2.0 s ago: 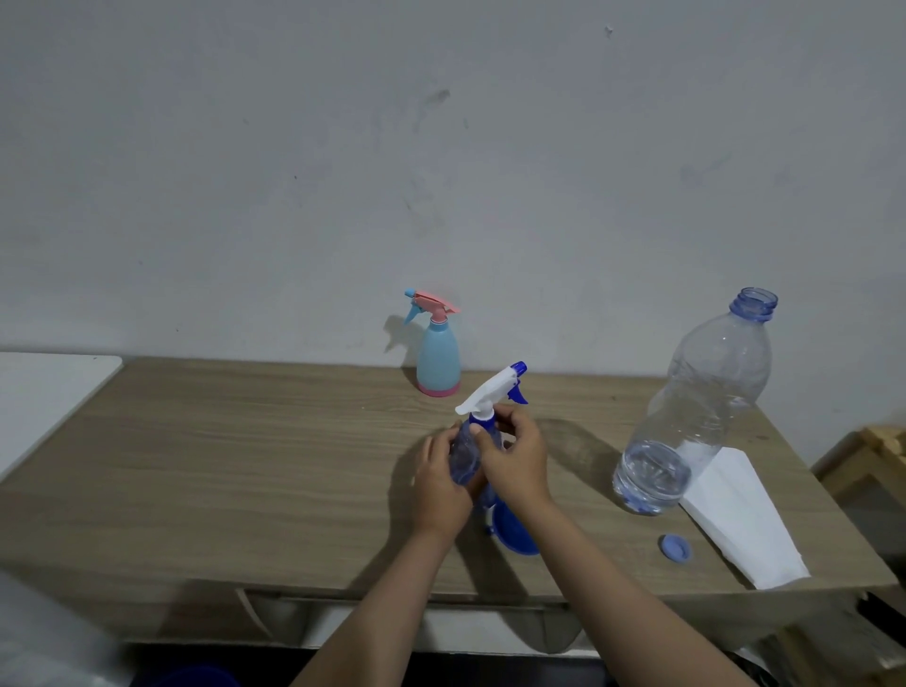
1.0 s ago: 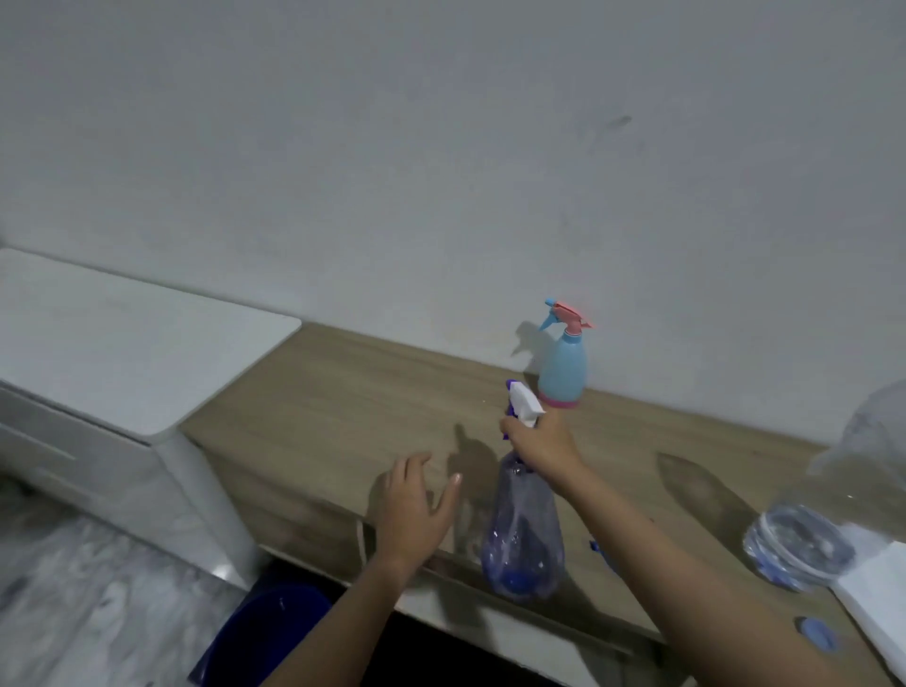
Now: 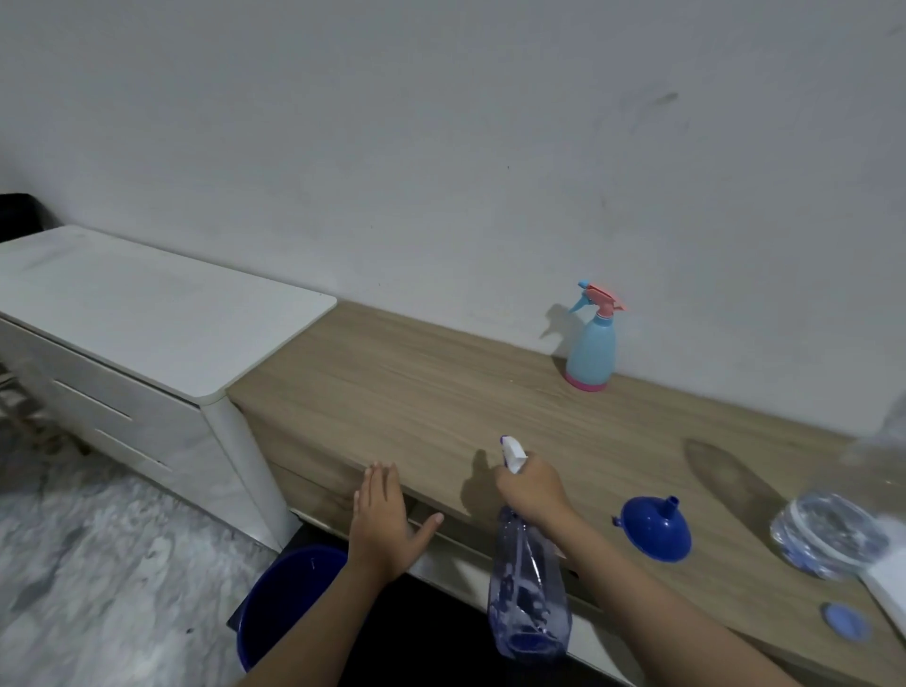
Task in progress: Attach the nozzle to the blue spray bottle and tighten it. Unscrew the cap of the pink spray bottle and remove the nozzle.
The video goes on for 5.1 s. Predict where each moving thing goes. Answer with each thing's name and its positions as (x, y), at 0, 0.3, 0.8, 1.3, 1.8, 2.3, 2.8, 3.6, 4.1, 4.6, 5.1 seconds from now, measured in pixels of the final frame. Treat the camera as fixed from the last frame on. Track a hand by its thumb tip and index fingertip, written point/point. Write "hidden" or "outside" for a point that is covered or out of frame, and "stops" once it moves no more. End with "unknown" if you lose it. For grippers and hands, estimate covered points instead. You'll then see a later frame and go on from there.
translucent blue spray bottle with white nozzle: (527, 569) (553, 564) (592, 464) (656, 398) (674, 357) (678, 353) (677, 353) (680, 345) stops
light blue spray bottle with pink base: (592, 354) (592, 354) (592, 354) (592, 354) (592, 354) (592, 354) (592, 354) (603, 357) (648, 414) (654, 431) (644, 428)
pink spray nozzle with light blue trigger: (600, 299) (600, 299) (600, 299) (600, 299) (600, 299) (600, 299) (600, 299) (605, 307) (652, 352) (674, 376) (673, 377)
left hand: (444, 512)/(389, 462) (471, 500)/(416, 451) (589, 472)/(558, 411) (657, 425)/(644, 381) (663, 372)/(659, 357) (678, 359)/(661, 350) (677, 363)/(655, 350) (610, 360)/(592, 336) (673, 418)/(643, 383) (672, 437)/(652, 402) (667, 436)/(657, 404)
right hand: (500, 470)/(501, 457) (540, 470)/(541, 472) (606, 357)/(638, 350) (691, 336)/(688, 323) (692, 321)/(688, 313) (701, 310)/(699, 305) (699, 307)/(719, 286) (623, 312)/(620, 308) (679, 358)/(672, 349) (667, 393)/(697, 386) (662, 393)/(681, 388)

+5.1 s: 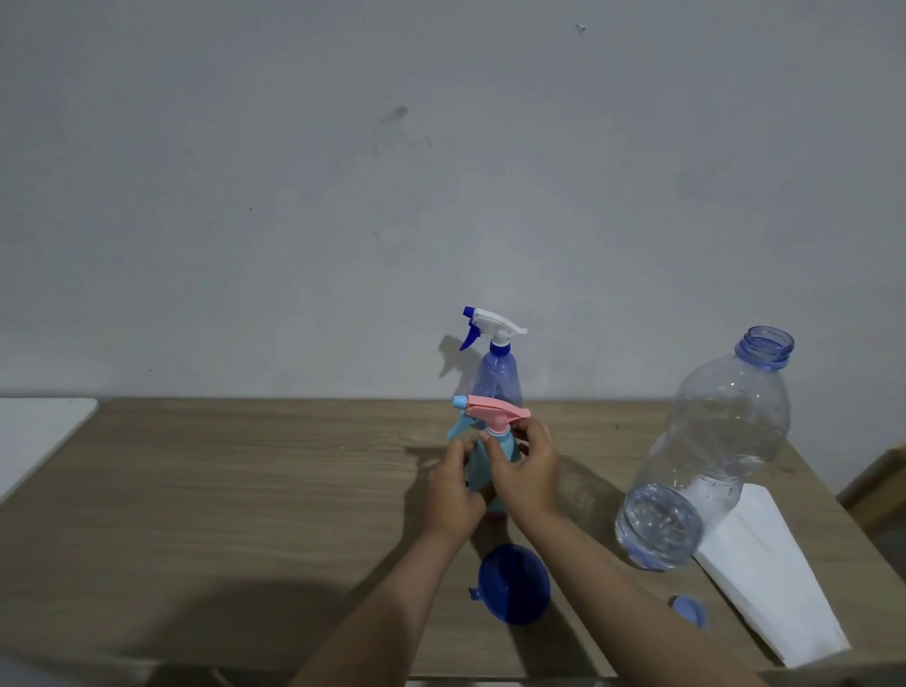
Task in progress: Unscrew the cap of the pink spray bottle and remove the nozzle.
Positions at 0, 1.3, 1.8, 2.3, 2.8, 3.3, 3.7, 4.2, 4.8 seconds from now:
pink spray nozzle with light blue trigger: (491, 414) (498, 420) (502, 421) (503, 420) (500, 327) (563, 429) (566, 533) stops
right hand: (486, 435)/(502, 423) (492, 446)/(505, 428) (489, 444)/(509, 421) (495, 441)/(496, 423) (492, 355)/(509, 335) (571, 460)/(580, 457) (574, 554)/(581, 554) (563, 542)/(583, 541) (484, 609)/(505, 534)

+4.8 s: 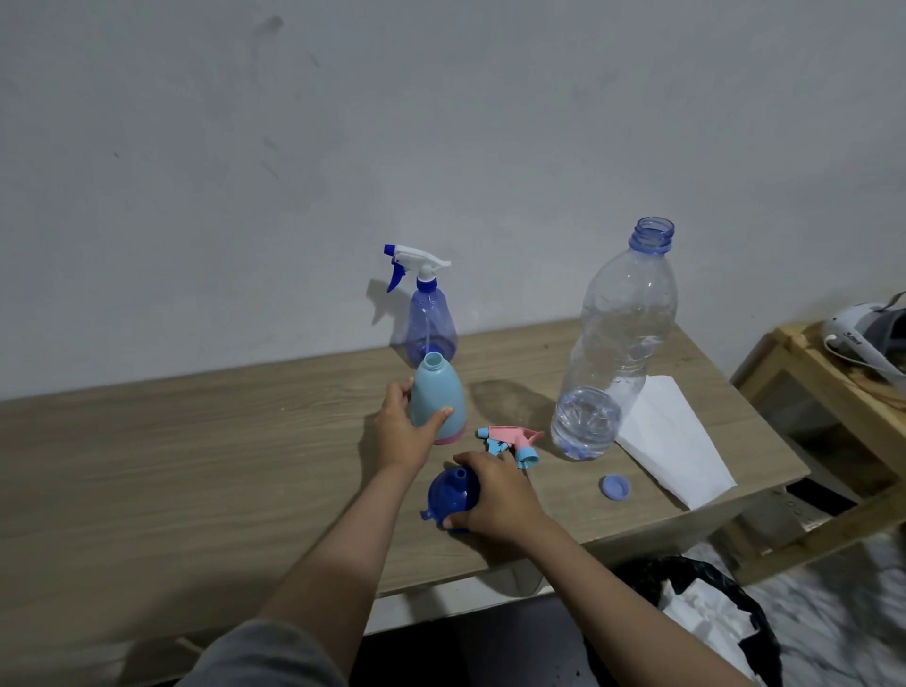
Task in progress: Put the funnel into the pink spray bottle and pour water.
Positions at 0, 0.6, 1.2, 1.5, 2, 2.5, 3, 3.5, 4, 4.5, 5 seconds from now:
blue plastic funnel: (453, 497) (489, 415) (452, 318) (439, 332) (432, 340) stops
large clear plastic water bottle: (617, 341) (617, 341) (617, 341) (617, 341) (617, 341) (617, 341) (614, 348) (593, 338) (606, 413) stops
left hand: (454, 410)/(419, 389) (451, 415)/(419, 392) (456, 409)/(420, 396) (452, 414)/(422, 393) (456, 406)/(420, 389) (484, 378)/(379, 334) (469, 347)/(398, 322) (473, 349)/(407, 322) stops
right hand: (441, 522)/(453, 456) (470, 429)/(493, 376) (440, 341)/(477, 312) (428, 362)/(465, 322) (428, 374)/(457, 317) (585, 383)/(615, 361) (575, 348)/(669, 273) (564, 318)/(623, 217) (534, 376)/(522, 290) (524, 375)/(497, 301) (517, 373)/(480, 308)

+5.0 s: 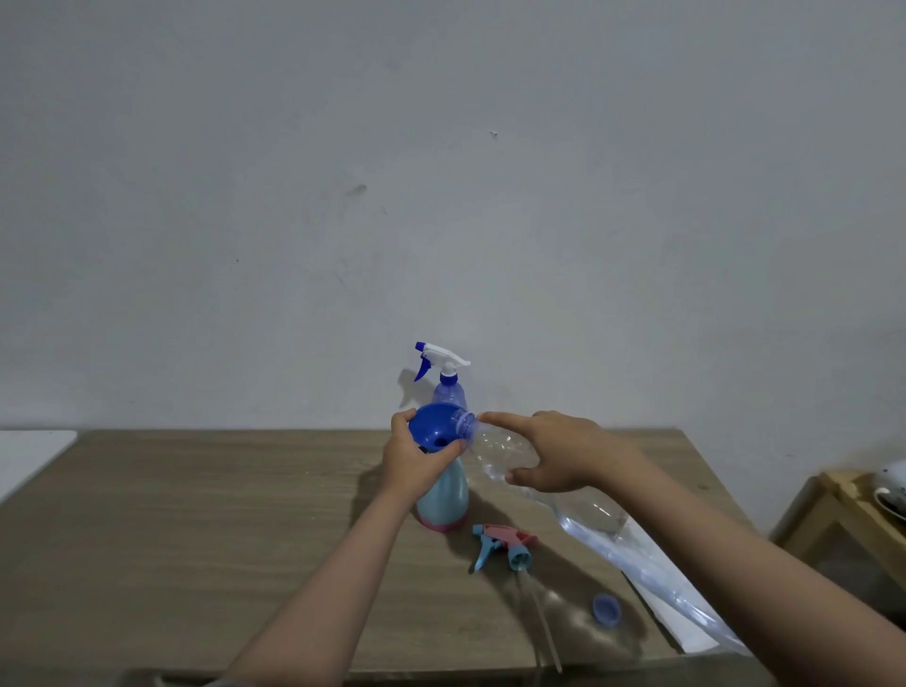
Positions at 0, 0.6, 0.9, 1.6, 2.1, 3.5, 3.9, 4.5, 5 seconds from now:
blue plastic funnel: (437, 426) (437, 427) (437, 427) (438, 427) (440, 427) (438, 427) (427, 424) (460, 437) (436, 612)
large clear plastic water bottle: (592, 518) (591, 508) (591, 502) (591, 503) (557, 482) (570, 437) stops
left hand: (466, 441)/(422, 411) (464, 441)/(421, 411) (464, 442)/(421, 411) (464, 444)/(422, 411) (465, 442)/(423, 413) (463, 439)/(413, 409) (463, 480)/(419, 443) (447, 484)/(426, 462) (449, 489)/(426, 465)
right hand: (501, 464)/(476, 403) (500, 463)/(470, 405) (502, 464)/(470, 406) (504, 466)/(473, 407) (496, 425)/(503, 349) (512, 452)/(559, 411) (409, 423)/(429, 355) (438, 455)/(465, 417) (401, 623)/(451, 589)

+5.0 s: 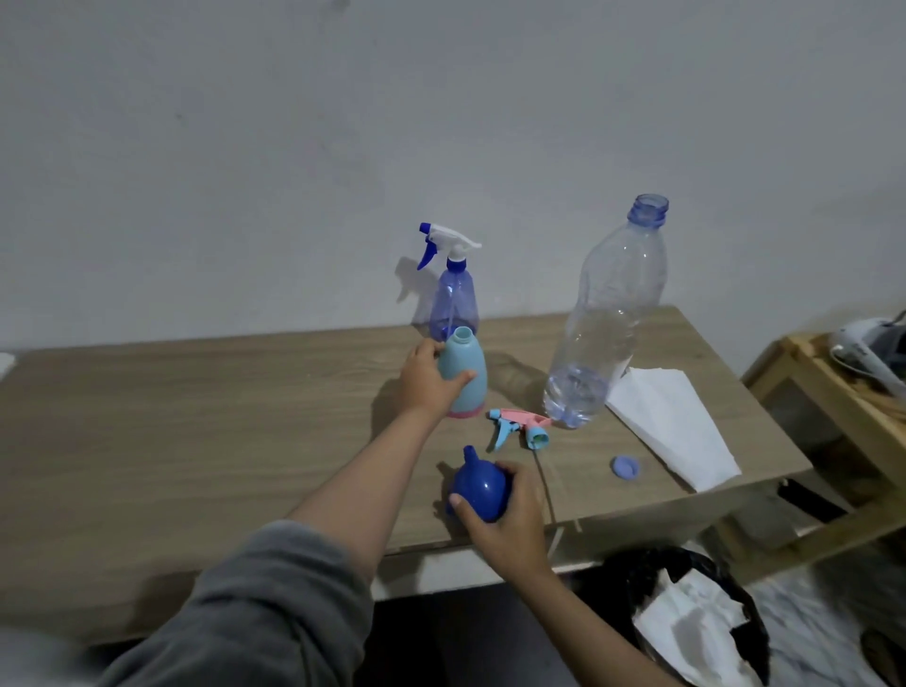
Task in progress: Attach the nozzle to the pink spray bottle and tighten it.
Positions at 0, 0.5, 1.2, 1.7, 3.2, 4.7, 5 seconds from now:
pink spray nozzle with light blue trigger: (520, 422) (520, 422) (515, 376) (552, 239) (456, 318) (467, 315) (467, 314)
left hand: (474, 377)/(447, 356) (475, 373)/(447, 353) (474, 374)/(447, 354) (477, 377)/(450, 357) (473, 375)/(446, 356) (464, 377)/(446, 357) (458, 363)/(452, 355)
right hand: (450, 501)/(491, 467) (496, 451)/(515, 433) (523, 394)/(546, 360) (542, 261)/(584, 242) (454, 347)/(469, 312) (451, 338)/(462, 331) (449, 339)/(463, 328)

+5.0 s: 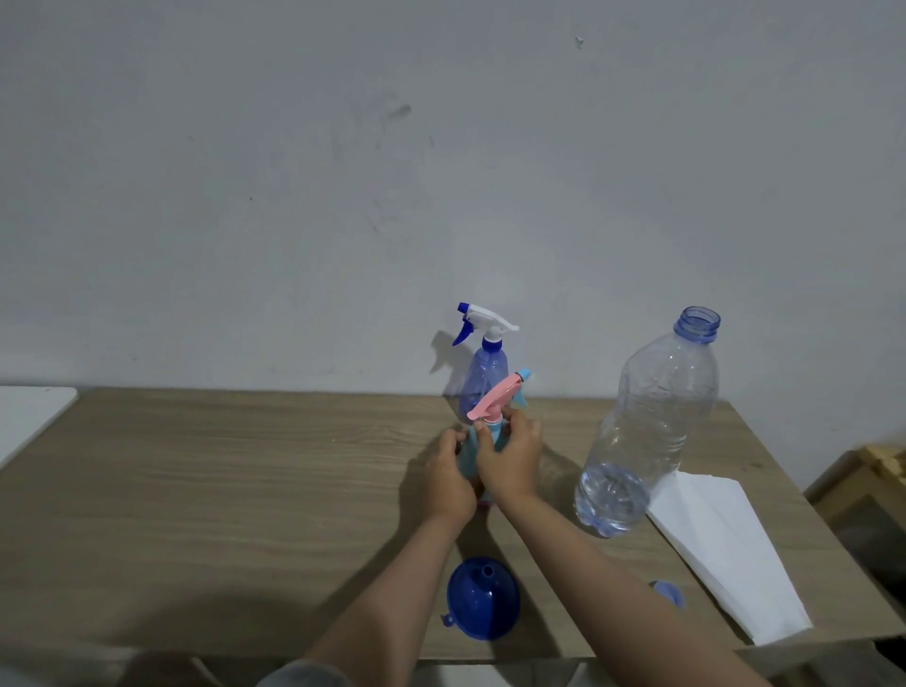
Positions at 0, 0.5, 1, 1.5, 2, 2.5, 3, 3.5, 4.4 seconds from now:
light blue spray bottle with pink base: (474, 460) (478, 476) (388, 510) outside outside (328, 542) (353, 445) (370, 373) (382, 377)
pink spray nozzle with light blue trigger: (498, 398) (491, 404) (377, 401) (331, 581) (235, 613) (313, 411) (333, 341) (352, 319) (369, 325)
left hand: (483, 453)/(477, 444) (456, 489)/(438, 459) (301, 528)/(259, 488) (224, 651)/(162, 638) (222, 663)/(151, 624) (348, 549)/(296, 477) (385, 459)/(345, 412) (385, 390)/(365, 373) (404, 410)/(374, 385)
right hand: (476, 426)/(492, 414) (475, 401)/(487, 396) (376, 406)/(371, 407) (349, 584)/(351, 596) (274, 603)/(284, 613) (320, 420)/(322, 423) (363, 343)/(362, 340) (380, 331)/(375, 320) (411, 374)/(411, 346)

